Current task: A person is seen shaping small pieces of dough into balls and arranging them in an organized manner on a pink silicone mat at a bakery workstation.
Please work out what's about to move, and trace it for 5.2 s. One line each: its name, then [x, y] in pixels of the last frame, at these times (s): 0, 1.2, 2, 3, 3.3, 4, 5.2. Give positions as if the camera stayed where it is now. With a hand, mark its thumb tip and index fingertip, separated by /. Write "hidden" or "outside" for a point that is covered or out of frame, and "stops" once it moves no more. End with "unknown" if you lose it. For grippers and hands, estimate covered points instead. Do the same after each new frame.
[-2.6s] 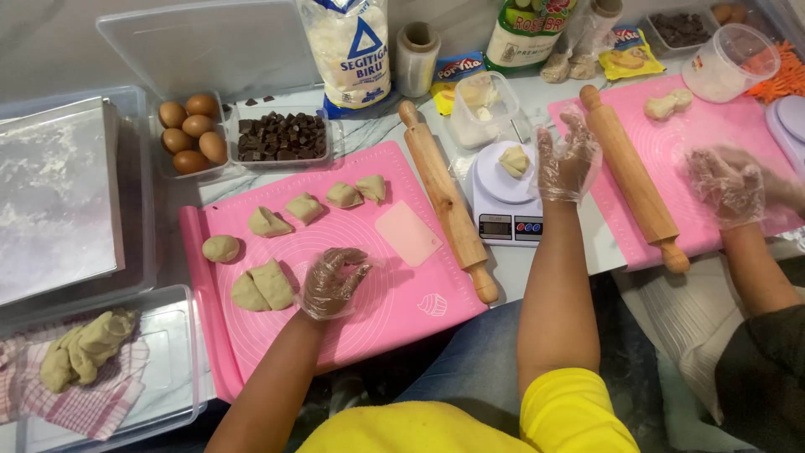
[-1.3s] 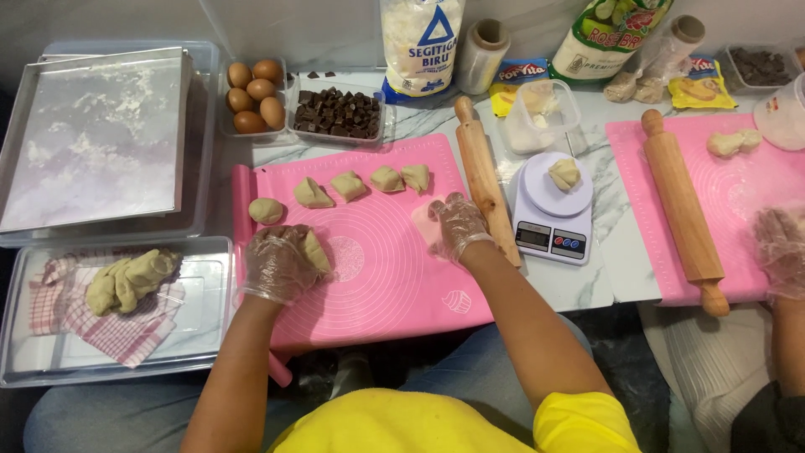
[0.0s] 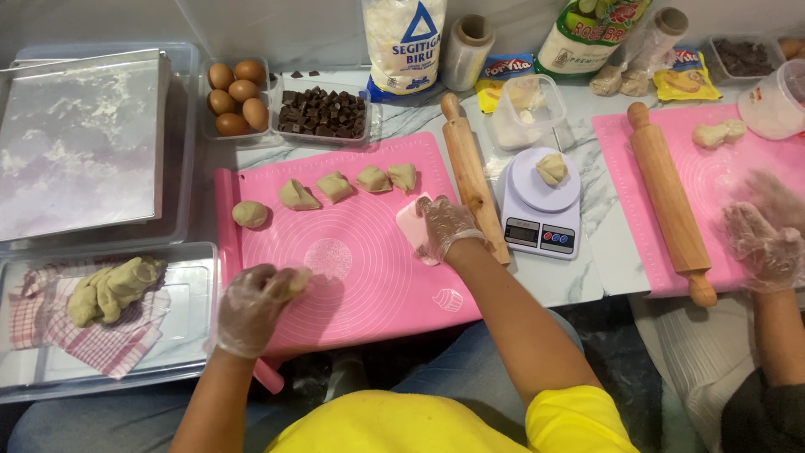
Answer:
pink plastic dough scraper: [418, 228] [383, 234] [430, 232] [391, 251] stops
medium lump of dough: [292, 283] [367, 254] stops
left hand: [300, 289]/[295, 274] [380, 261]/[374, 244] [368, 258]/[354, 243] [364, 252]/[370, 248] [367, 261]/[371, 247] stops
right hand: [418, 257]/[420, 219] [384, 214]/[394, 219] [433, 222]/[430, 201] [452, 208]/[453, 209] [573, 165]/[577, 160] [578, 155]/[581, 162] [413, 272]/[397, 205]

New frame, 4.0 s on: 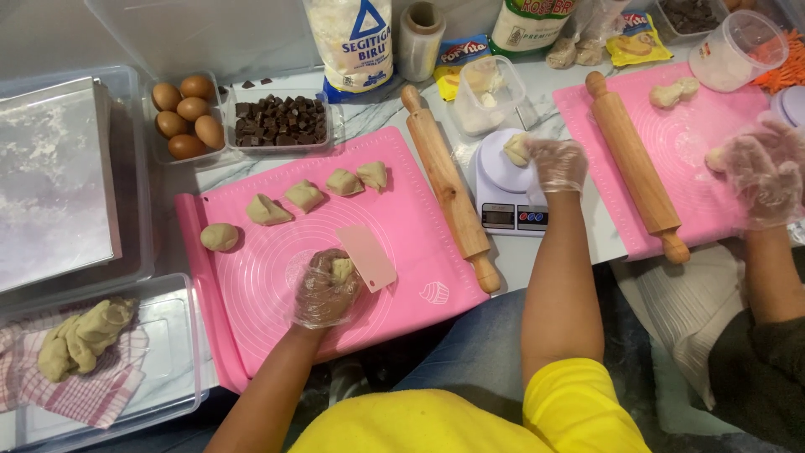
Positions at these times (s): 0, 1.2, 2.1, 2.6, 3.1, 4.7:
pink plastic dough scraper: [366, 257] [366, 254] [361, 233] [347, 242] [340, 251] [397, 221]
left hand: [343, 274]/[346, 258] [344, 269]/[343, 254] [347, 271]/[342, 256] [355, 271]/[343, 252] [354, 277]/[347, 261] [359, 279]/[348, 270]
right hand: [539, 133]/[542, 139] [388, 275]/[362, 210] [377, 240]/[377, 216] [354, 252]/[354, 232] [341, 260]/[342, 256] [392, 214]/[397, 210]

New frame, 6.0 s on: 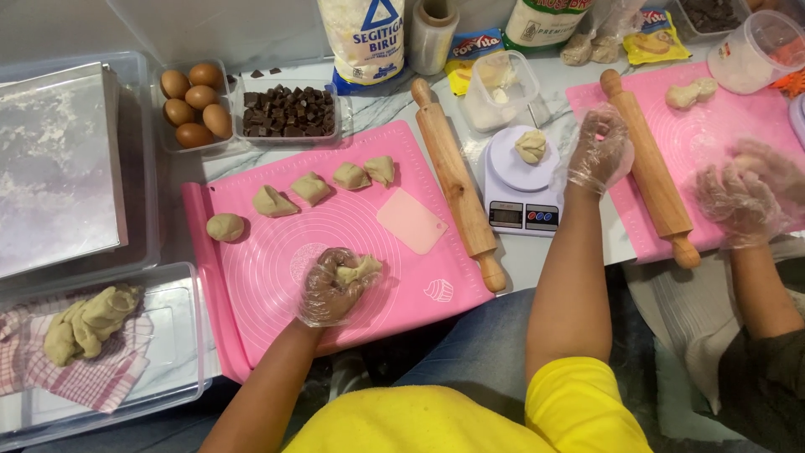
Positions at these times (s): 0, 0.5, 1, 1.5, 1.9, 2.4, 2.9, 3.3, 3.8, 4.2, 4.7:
right hand: [592, 110]/[593, 115] [570, 117]/[579, 119] [536, 141]/[540, 133] [543, 140]/[545, 142] [546, 139]/[541, 142] [583, 120]/[572, 119] [576, 121]/[579, 109] [547, 133]/[550, 124] [545, 143]/[540, 138] [544, 153]/[536, 145] [546, 157]/[533, 143]

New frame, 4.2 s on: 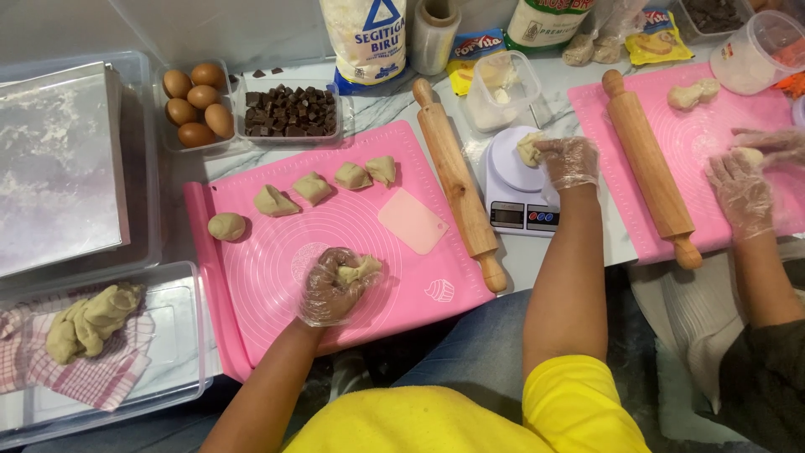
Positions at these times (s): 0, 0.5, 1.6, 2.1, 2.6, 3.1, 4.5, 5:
small rough dough ball: [531, 150] [532, 148] [533, 149] [533, 149] [533, 149] [533, 149] [549, 138] [425, 162]
left hand: [368, 277]/[357, 258] [368, 275]/[357, 258] [373, 276]/[361, 257] [365, 274]/[362, 257] [378, 270]/[365, 252] [375, 253]/[363, 254] [362, 268]/[356, 261] [378, 266]/[341, 232]
right hand: [546, 154]/[538, 146] [548, 158]/[534, 144] [585, 118]/[584, 102] [374, 260]/[367, 263] [373, 266]/[366, 258] [376, 266]/[367, 249] [555, 135]/[550, 132] [435, 184]/[424, 166]

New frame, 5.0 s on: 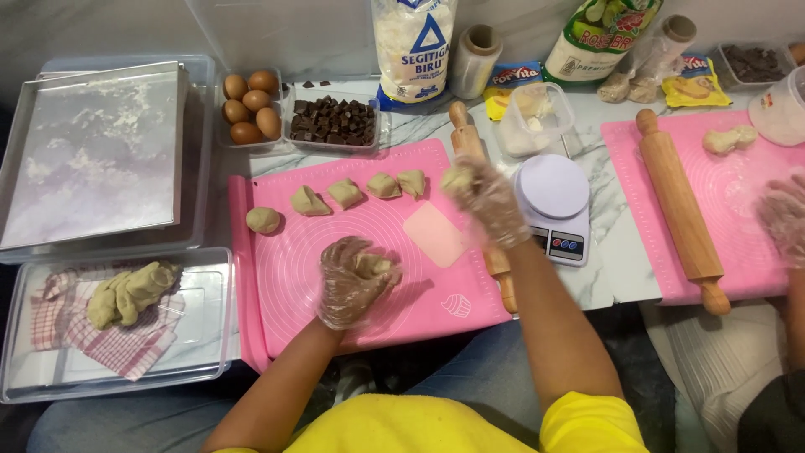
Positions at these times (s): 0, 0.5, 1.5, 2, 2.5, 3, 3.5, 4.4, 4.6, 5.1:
small rough dough ball: [457, 181] [340, 267] [302, 262] [285, 260] stops
medium lump of dough: [372, 266] [372, 290] [371, 280] [376, 279] [383, 281] [381, 278] [382, 281] [399, 277] [398, 286] [395, 285]
left hand: [401, 274]/[371, 238] [365, 278]/[347, 247] [350, 266]/[319, 227] [392, 301]/[375, 254] [403, 302]/[395, 282] [395, 281]/[391, 264] [394, 280]/[402, 269] [420, 288]/[424, 261] [408, 296]/[400, 257] [405, 300]/[405, 272]
right hand: [464, 203]/[454, 185] [372, 270]/[362, 232] [395, 276]/[390, 242] [419, 254]/[421, 206] stops

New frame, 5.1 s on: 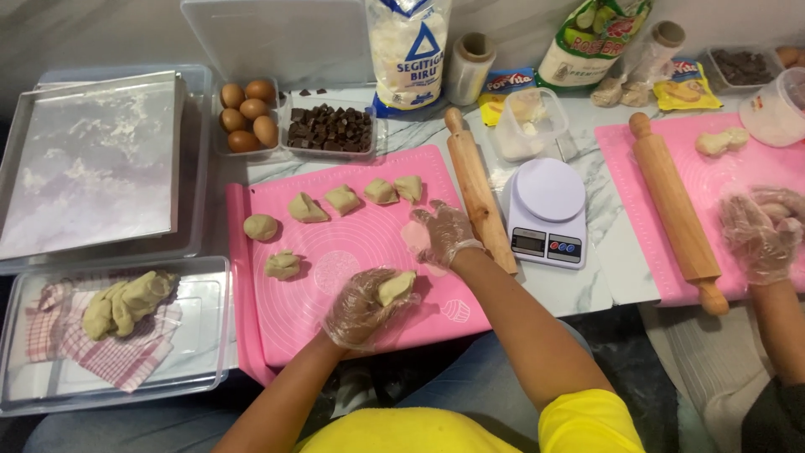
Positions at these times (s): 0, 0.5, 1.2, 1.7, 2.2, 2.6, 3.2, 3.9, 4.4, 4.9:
pink plastic dough scraper: [419, 239] [424, 245] [419, 253] [406, 265] [391, 267] hidden hidden [427, 232] stops
medium lump of dough: [394, 288] [394, 285] [390, 279] [388, 285] [382, 287] [376, 288] [380, 286] [381, 285] stops
small dough wedge: hidden hidden hidden hidden hidden hidden hidden [409, 271] [407, 277] [439, 209]
left hand: [404, 303]/[403, 276] [412, 296]/[409, 270] [407, 295]/[391, 267] [396, 296]/[385, 273] [394, 293]/[384, 274] [388, 289]/[384, 274] [392, 294]/[385, 279] [390, 297]/[378, 280] [378, 293]/[367, 279] [383, 285]/[373, 274]
right hand: [416, 261]/[414, 212] [421, 257]/[414, 206] [413, 239]/[414, 207] [397, 256]/[395, 226] [379, 264]/[380, 248] [371, 261]/[382, 250] [372, 243]/[384, 251] [425, 225]/[426, 190] [390, 276]/[397, 277] [425, 214]/[424, 195]

